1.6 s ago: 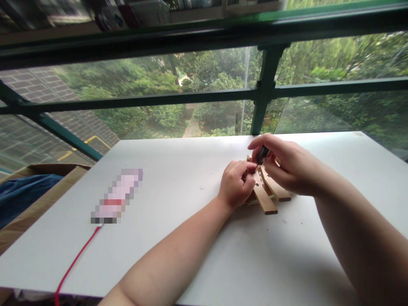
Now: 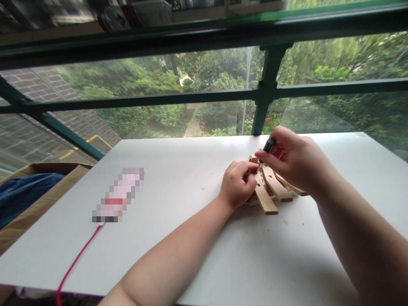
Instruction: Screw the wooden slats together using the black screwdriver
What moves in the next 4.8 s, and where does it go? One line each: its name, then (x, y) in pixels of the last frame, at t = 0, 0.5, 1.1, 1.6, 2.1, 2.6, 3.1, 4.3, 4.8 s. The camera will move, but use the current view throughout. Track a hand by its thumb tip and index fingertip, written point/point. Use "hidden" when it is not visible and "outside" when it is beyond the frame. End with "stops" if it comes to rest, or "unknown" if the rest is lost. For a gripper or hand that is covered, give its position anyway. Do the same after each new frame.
right hand: (261, 156)/(279, 152) (267, 165)/(256, 150) (272, 158)/(262, 146) (266, 159)/(270, 153) (261, 156)/(283, 151) (260, 156)/(268, 150) (264, 155)/(271, 153) (266, 157)/(267, 152) (273, 164)/(259, 153)

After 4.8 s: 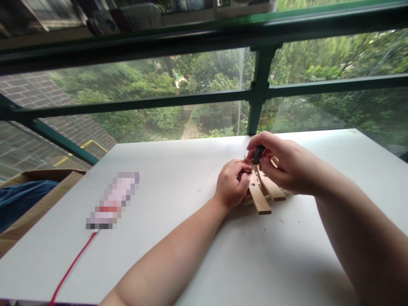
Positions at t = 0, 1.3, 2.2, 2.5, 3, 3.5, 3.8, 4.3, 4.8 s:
left hand: (246, 174)/(252, 171) (246, 174)/(252, 171) (247, 173)/(252, 170) (247, 173)/(252, 171) (247, 173)/(252, 171) (246, 174)/(252, 171) (246, 174)/(252, 171) (245, 174)/(250, 171) (244, 173)/(244, 157)
right hand: (266, 164)/(251, 153) (255, 161)/(252, 157) (266, 164)/(250, 154) (264, 163)/(248, 152) (259, 162)/(250, 151) stops

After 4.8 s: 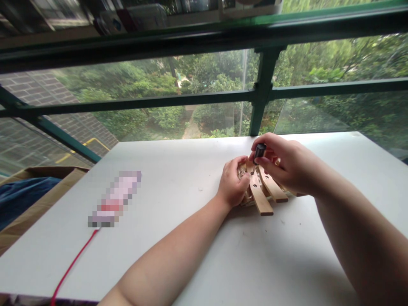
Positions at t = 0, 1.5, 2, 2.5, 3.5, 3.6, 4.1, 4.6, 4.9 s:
right hand: (260, 163)/(254, 152) (261, 161)/(263, 153) (260, 161)/(265, 153) (259, 162)/(267, 155) (267, 167)/(245, 154) (269, 164)/(245, 150) (269, 161)/(249, 146) (266, 162)/(255, 150) (265, 162)/(257, 153)

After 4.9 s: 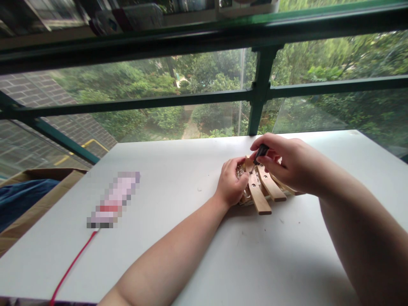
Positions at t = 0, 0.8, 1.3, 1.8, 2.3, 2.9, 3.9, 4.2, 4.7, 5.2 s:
left hand: (245, 174)/(247, 159) (246, 173)/(252, 169) (246, 174)/(251, 164) (246, 174)/(251, 165) (246, 173)/(252, 170) stops
right hand: (263, 161)/(255, 152) (259, 162)/(263, 157) (258, 162)/(266, 158) (258, 160)/(271, 156) (258, 159)/(274, 157) (260, 160)/(259, 160) (264, 158)/(256, 153) stops

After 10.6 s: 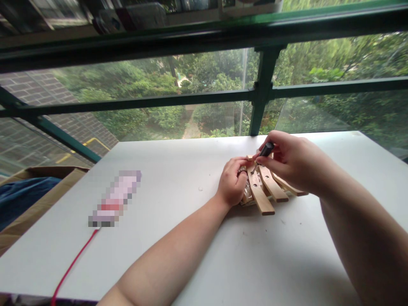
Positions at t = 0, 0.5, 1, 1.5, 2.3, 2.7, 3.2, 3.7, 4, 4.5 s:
right hand: (263, 160)/(271, 157) (261, 159)/(270, 155) (260, 155)/(256, 153) (273, 162)/(262, 152) (265, 159)/(263, 154) (264, 156)/(261, 145) (262, 158)/(261, 155) (271, 159)/(258, 142) (272, 159)/(257, 142) (263, 160)/(264, 155)

